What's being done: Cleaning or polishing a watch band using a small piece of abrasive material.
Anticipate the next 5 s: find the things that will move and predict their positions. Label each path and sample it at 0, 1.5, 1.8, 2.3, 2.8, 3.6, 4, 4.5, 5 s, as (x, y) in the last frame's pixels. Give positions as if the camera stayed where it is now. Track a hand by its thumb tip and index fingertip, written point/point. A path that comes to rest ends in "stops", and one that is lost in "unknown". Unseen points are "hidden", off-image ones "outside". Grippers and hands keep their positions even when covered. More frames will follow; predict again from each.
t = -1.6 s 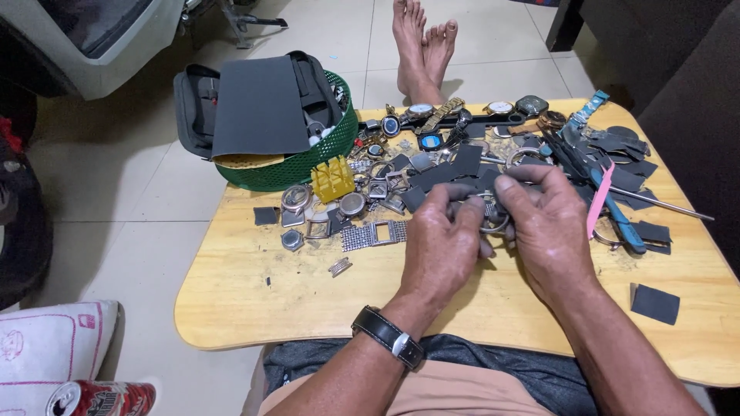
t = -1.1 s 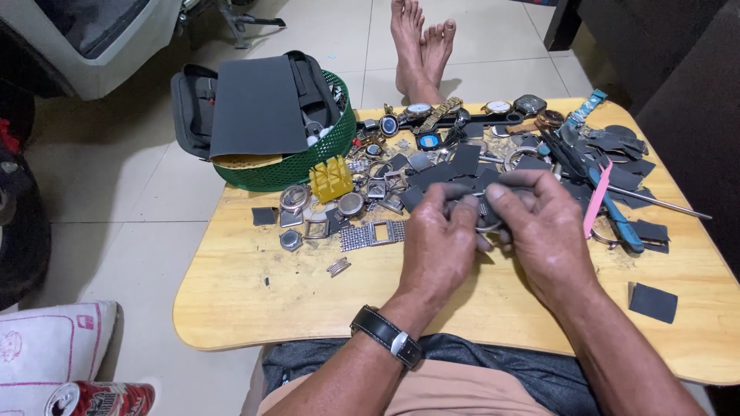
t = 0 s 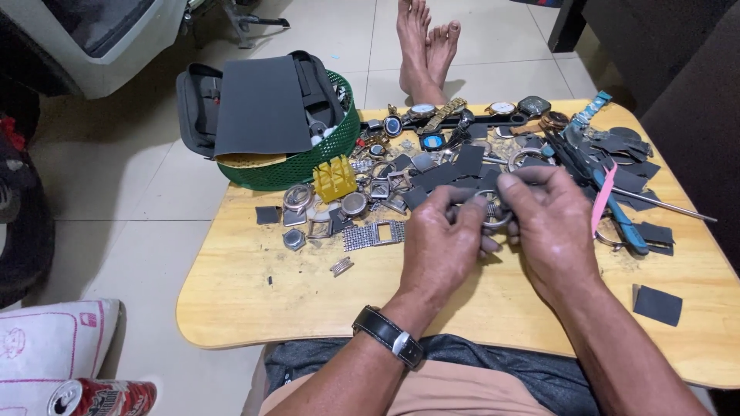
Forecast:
round silver watch case: (493, 209) (481, 205) (483, 208) (478, 203) (489, 214) (487, 206) (480, 203) (482, 208) (495, 216)
left hand: (473, 201)/(475, 198) (466, 204)/(464, 186) (467, 208)/(469, 189) (459, 203)/(460, 186) (473, 212)/(481, 192) (469, 203)/(469, 200) (463, 199)/(465, 196) (464, 200)/(473, 196) (471, 207)/(484, 202)
right hand: (506, 180)/(518, 171) (500, 184)/(511, 173) (497, 188)/(511, 176) (499, 191)/(512, 175) (499, 179)/(509, 177) (503, 185)/(512, 176) (497, 184)/(507, 175) (495, 193)/(509, 180) (498, 180)/(507, 173)

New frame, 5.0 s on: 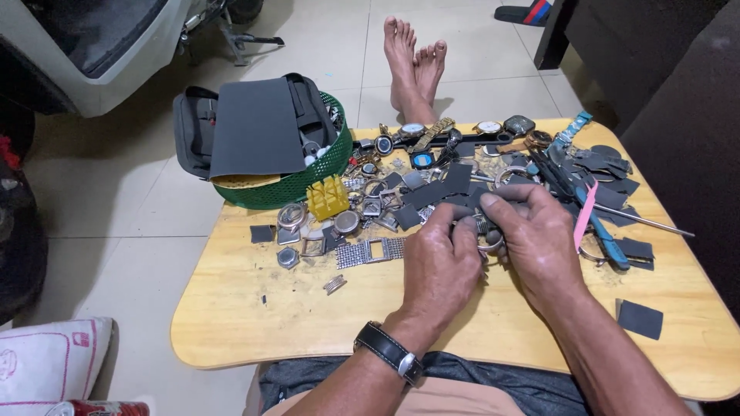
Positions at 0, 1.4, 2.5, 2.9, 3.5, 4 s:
round silver watch case: (487, 233) (474, 224) stops
left hand: (463, 225)/(475, 220) (452, 215)/(460, 212) (453, 219)/(453, 216) (456, 220)/(460, 214) (451, 220)/(452, 210) (455, 223)/(459, 219)
right hand: (489, 198)/(497, 191) (489, 210)/(505, 193) (487, 214)/(499, 202) (494, 212)/(504, 199) (485, 211)/(499, 197) (492, 211)/(503, 201)

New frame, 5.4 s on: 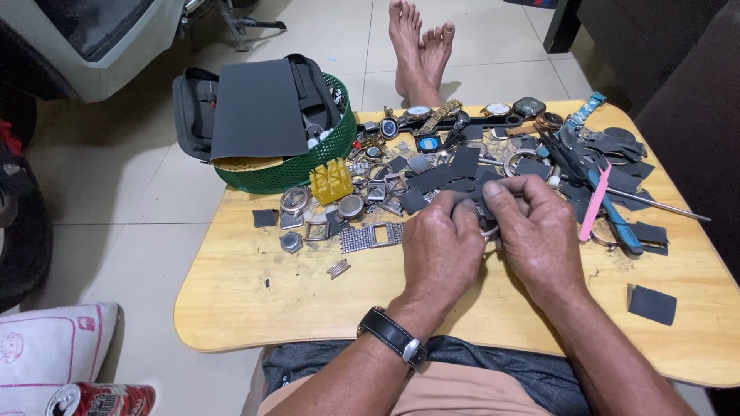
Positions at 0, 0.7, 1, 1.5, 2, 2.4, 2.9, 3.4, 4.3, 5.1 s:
round silver watch case: (486, 221) (483, 215) (482, 215) (483, 212) (477, 210) (469, 203) (490, 214) (480, 212) (493, 213) (484, 210)
small dark sandpaper piece: (482, 195) (483, 188) (481, 187) (484, 186) (483, 188) (481, 189) (489, 182) stops
left hand: (463, 209)/(474, 203) (459, 205)/(462, 200) (461, 205)/(469, 200) (459, 205)/(469, 200) (454, 201)/(461, 198) (456, 201)/(457, 196) (467, 204)/(477, 201) (457, 202)/(464, 198) (473, 201)/(472, 200) (463, 202)/(466, 201)
right hand: (492, 189)/(492, 190) (491, 196)/(498, 189) (490, 194)/(494, 187) (494, 191)/(497, 180) (487, 196)/(492, 188) (478, 203)/(492, 183) (503, 182)/(509, 172) (491, 194)/(500, 181) (504, 182)/(515, 174) (502, 186)/(510, 178)

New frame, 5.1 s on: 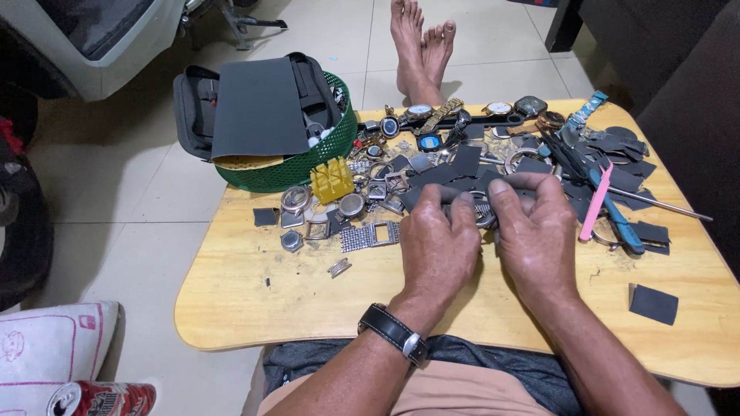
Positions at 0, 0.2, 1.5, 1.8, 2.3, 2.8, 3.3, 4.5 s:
round silver watch case: (483, 210) (482, 210) (494, 219) (495, 220) (502, 228) (501, 221) (497, 219) (491, 213)
left hand: (462, 203)/(465, 201) (461, 202)/(464, 201) (474, 200)/(482, 204) (484, 207)/(475, 202) (499, 216)/(478, 202) (487, 219)/(474, 191) (490, 222)/(481, 186) (487, 219)/(481, 209)
right hand: (501, 187)/(510, 179) (499, 189)/(511, 177) (490, 181)/(494, 180) (506, 189)/(495, 177) (502, 193)/(495, 193) (506, 194)/(496, 195) (498, 192)/(494, 199) (499, 191)/(497, 184)

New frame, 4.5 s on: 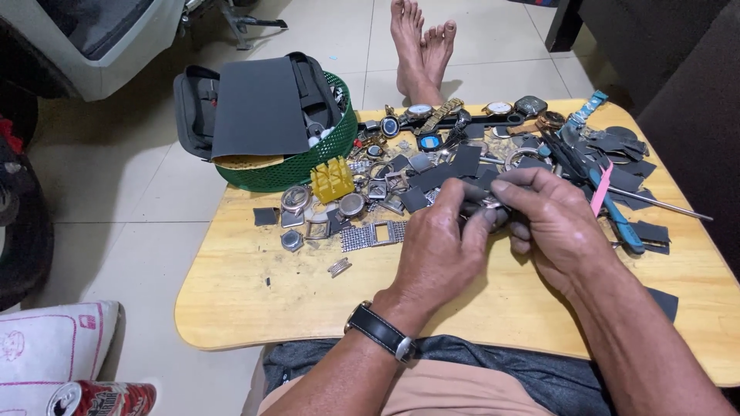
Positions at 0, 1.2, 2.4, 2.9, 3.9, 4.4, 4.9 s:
round silver watch case: (493, 210) (482, 199) (475, 190) (485, 194) (475, 196) (485, 196) (482, 197)
left hand: (488, 216)/(482, 206) (464, 195)/(460, 187) (465, 186)/(458, 187) (469, 190)/(473, 192) (456, 189)/(460, 184) (470, 190)/(470, 182) (466, 189)/(466, 186)
right hand: (501, 188)/(498, 182) (502, 174)/(511, 166) (506, 182)/(508, 173) (512, 172)/(520, 165) (502, 177)/(501, 169) (508, 173)/(506, 174) (508, 173)/(508, 172)

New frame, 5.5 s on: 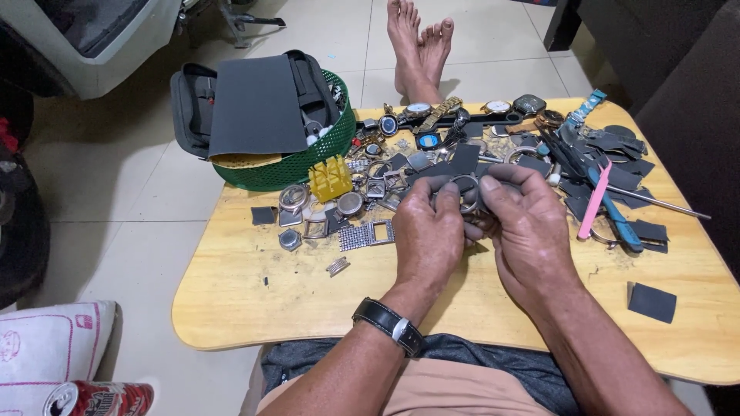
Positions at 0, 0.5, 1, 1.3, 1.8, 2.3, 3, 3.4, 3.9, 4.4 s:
round silver watch case: (464, 194) (477, 199) (466, 195) (471, 197) (481, 198) (467, 198) (476, 198) (467, 197) (468, 196) (474, 200)
left hand: (444, 189)/(450, 184) (459, 194)/(462, 188) (454, 187)/(452, 175) (460, 186)/(461, 175) (464, 189)/(467, 174) (446, 188)/(447, 178) (458, 192)/(466, 190) (450, 188)/(454, 186) (452, 188)/(454, 191) (461, 189)/(461, 191)
right hand: (487, 179)/(497, 169) (498, 171)/(505, 166) (492, 176)/(494, 168) (494, 173)/(494, 170) (501, 170)/(498, 165) (487, 177)/(495, 166) (501, 172)/(507, 168) (493, 176)/(496, 170) stops

